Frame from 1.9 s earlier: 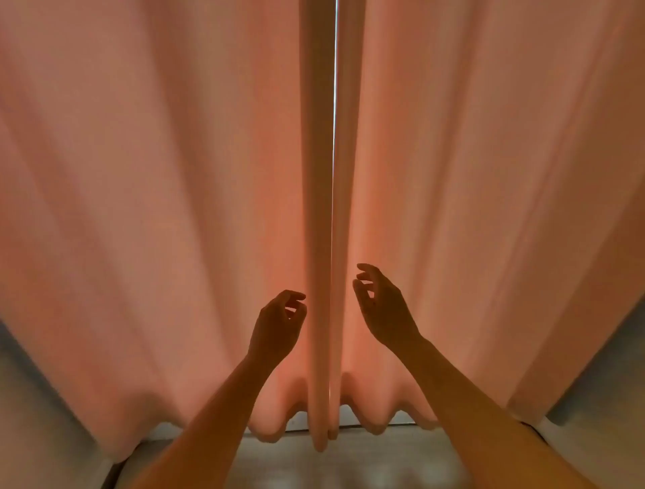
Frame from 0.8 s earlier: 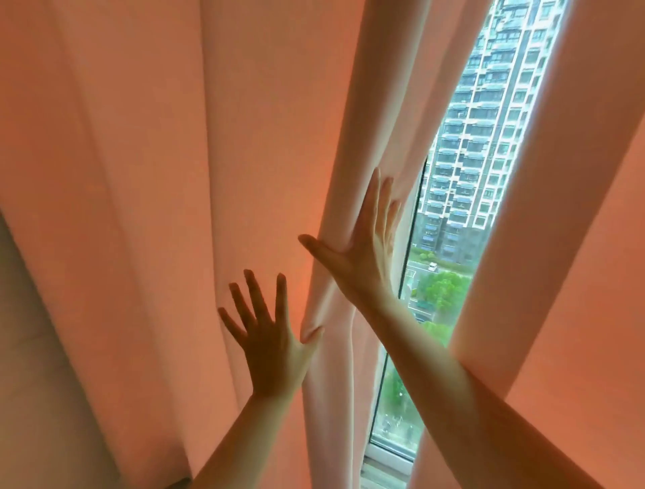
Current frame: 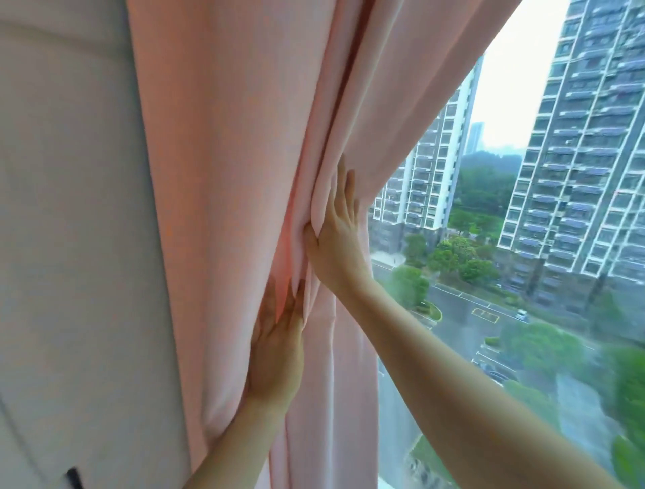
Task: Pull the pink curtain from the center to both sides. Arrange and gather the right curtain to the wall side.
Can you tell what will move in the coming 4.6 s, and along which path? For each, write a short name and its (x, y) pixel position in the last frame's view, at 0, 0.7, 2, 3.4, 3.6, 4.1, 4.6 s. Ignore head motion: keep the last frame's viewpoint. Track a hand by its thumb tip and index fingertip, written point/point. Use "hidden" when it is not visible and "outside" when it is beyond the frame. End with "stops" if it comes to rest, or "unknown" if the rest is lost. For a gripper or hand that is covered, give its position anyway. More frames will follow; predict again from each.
pink curtain panel: (277, 232) (198, 194) (283, 273) hidden hidden hidden hidden
left hand: (289, 330)/(299, 280) (198, 285)/(216, 267) (432, 432)/(428, 391) unknown
right hand: (312, 225)/(334, 164) (222, 211)/(218, 173) (479, 365)/(477, 325) unknown

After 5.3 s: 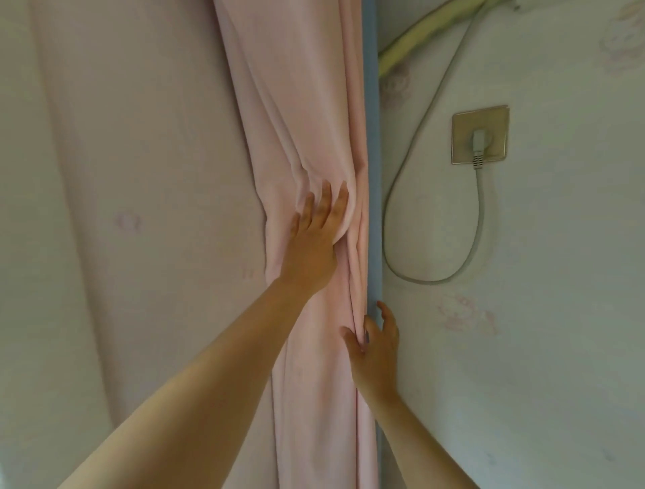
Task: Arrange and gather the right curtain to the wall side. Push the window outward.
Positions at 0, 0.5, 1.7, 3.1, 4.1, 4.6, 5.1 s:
pink curtain panel: (317, 242) (344, 231) (301, 330) outside outside outside hidden
left hand: (329, 233)/(341, 183) (356, 237)/(367, 205) (246, 383)/(254, 336) outside outside unknown
right hand: (344, 331)/(353, 336) (370, 302)/(374, 296) (320, 422)/(336, 381) outside outside unknown

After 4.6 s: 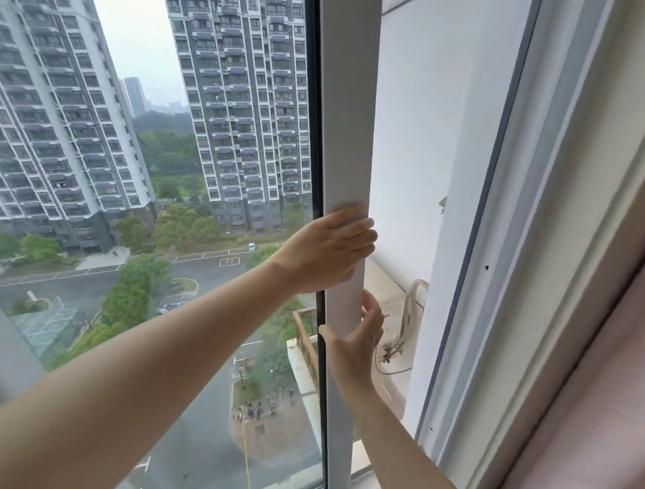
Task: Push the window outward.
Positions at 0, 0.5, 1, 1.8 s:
sliding window sash: (181, 242) (3, 281) outside outside
left hand: (357, 255)/(359, 242) (245, 279)/(253, 257) (145, 296)/(148, 280) (34, 315)/(29, 320)
right hand: (322, 332)/(356, 295) (231, 386)/(258, 323) (130, 432)/(165, 348) (27, 480)/(59, 369)

